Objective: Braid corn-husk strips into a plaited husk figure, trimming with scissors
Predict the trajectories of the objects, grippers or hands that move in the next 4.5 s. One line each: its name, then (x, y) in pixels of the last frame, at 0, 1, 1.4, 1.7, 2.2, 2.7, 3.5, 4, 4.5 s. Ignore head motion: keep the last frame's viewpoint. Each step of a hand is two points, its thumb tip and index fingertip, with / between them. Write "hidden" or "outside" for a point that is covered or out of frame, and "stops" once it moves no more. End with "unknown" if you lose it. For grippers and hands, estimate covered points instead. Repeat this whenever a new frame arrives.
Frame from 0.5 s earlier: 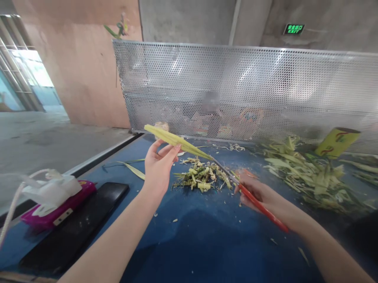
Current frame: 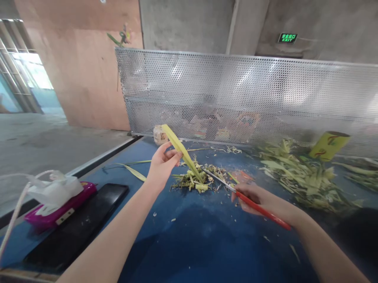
red and yellow handled scissors: (242, 197) (239, 210) (236, 209) (237, 208) (239, 206) (239, 207) (196, 210) (205, 209) (282, 160)
pale green corn husk: (181, 149) (202, 171) (206, 171) (205, 170) (197, 164) (195, 165) (152, 140) (151, 140) (166, 142)
left hand: (185, 153)/(177, 144) (202, 172)/(196, 155) (205, 173)/(199, 155) (204, 172)/(197, 156) (198, 165)/(190, 154) (196, 164)/(187, 155) (159, 145)/(147, 143) (157, 144)/(144, 142) (170, 148)/(159, 143)
right hand: (235, 207)/(235, 204) (237, 225)/(243, 218) (233, 223)/(237, 215) (233, 223)/(238, 216) (233, 219)/(238, 211) (234, 217)/(240, 212) (197, 230)/(196, 209) (204, 225)/(204, 209) (282, 166)/(287, 169)

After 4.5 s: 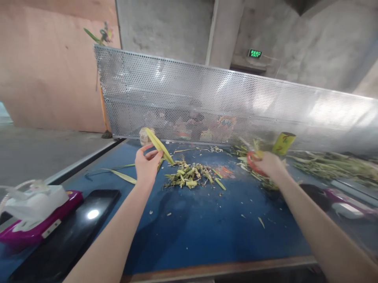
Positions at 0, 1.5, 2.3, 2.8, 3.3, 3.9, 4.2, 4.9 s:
red and yellow handled scissors: (253, 156) (247, 196) stops
pale green corn husk: (159, 145) (194, 163) (186, 156) (191, 156) (195, 157) stops
left hand: (163, 151)/(152, 146) (188, 169)/(188, 158) (182, 163)/(179, 153) (185, 163)/(183, 153) (188, 163)/(187, 155) (188, 163)/(187, 158) stops

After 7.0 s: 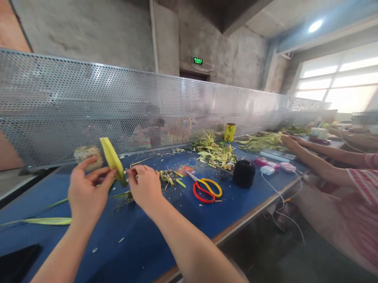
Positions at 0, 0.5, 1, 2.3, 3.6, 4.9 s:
pale green corn husk: (113, 160) (129, 167) (135, 159) (152, 179) (155, 192) (158, 205)
left hand: (117, 168)/(98, 157) (129, 173)/(108, 157) (131, 177)/(116, 157) (143, 180)/(137, 170) (151, 195)/(146, 179) (147, 187)/(142, 176)
right hand: (131, 171)/(131, 172) (129, 171)/(131, 174) (133, 172)/(134, 174) (158, 174)/(157, 177) (164, 181)/(161, 180) (154, 184)/(157, 189)

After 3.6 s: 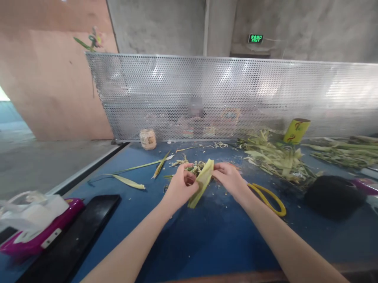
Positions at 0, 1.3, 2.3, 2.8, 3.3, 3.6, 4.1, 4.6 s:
pale green corn husk: (202, 182) (206, 197) (229, 211) (205, 200) (206, 206) (207, 208) (206, 204) (207, 205)
left hand: (199, 184)/(195, 166) (197, 175)/(192, 163) (201, 179)/(199, 157) (199, 176)/(193, 156) (202, 179)/(194, 160) (200, 181)/(198, 158) (201, 175)/(193, 154) (199, 173)/(194, 158)
right hand: (212, 173)/(209, 171) (204, 174)/(206, 180) (218, 171)/(215, 177) (209, 177)/(216, 184) (206, 177)/(203, 180) (206, 178)/(203, 181) (205, 175)/(204, 178) (206, 173)/(204, 175)

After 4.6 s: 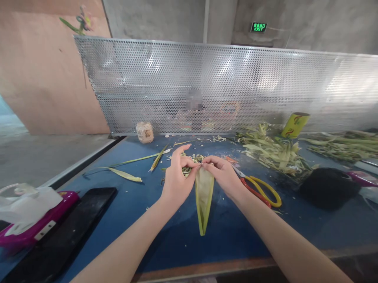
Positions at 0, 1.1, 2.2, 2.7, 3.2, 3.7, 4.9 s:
pale green corn husk: (204, 197) (204, 185) (217, 187) (214, 192) (216, 194) (220, 201) (218, 208)
left hand: (196, 165)/(191, 150) (199, 166)/(186, 145) (196, 162)/(185, 149) (203, 167)/(193, 151) (200, 172)/(194, 151) (204, 171)/(199, 151) (200, 177)/(206, 151)
right hand: (203, 165)/(201, 167) (204, 165)/(203, 168) (207, 161)/(212, 167) (207, 166)/(215, 172) (202, 169)/(208, 176) (203, 171)/(210, 178) (205, 175)/(207, 179)

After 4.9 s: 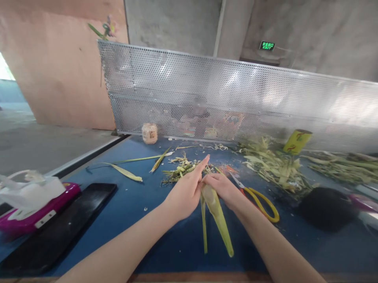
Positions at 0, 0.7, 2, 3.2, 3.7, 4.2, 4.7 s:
pale green corn husk: (216, 215) (204, 206) (221, 195) (234, 192) (202, 197) (201, 201) (209, 211)
left hand: (202, 183)/(210, 158) (203, 176)/(195, 154) (198, 168)/(188, 156) (203, 170)/(195, 160) (203, 168)/(197, 162) (198, 168)/(195, 165) (204, 177)/(198, 160)
right hand: (206, 181)/(208, 185) (204, 178)/(208, 183) (210, 167)/(213, 172) (225, 160)/(234, 167) (199, 166)/(205, 172) (197, 169)/(203, 178) (203, 176)/(209, 185)

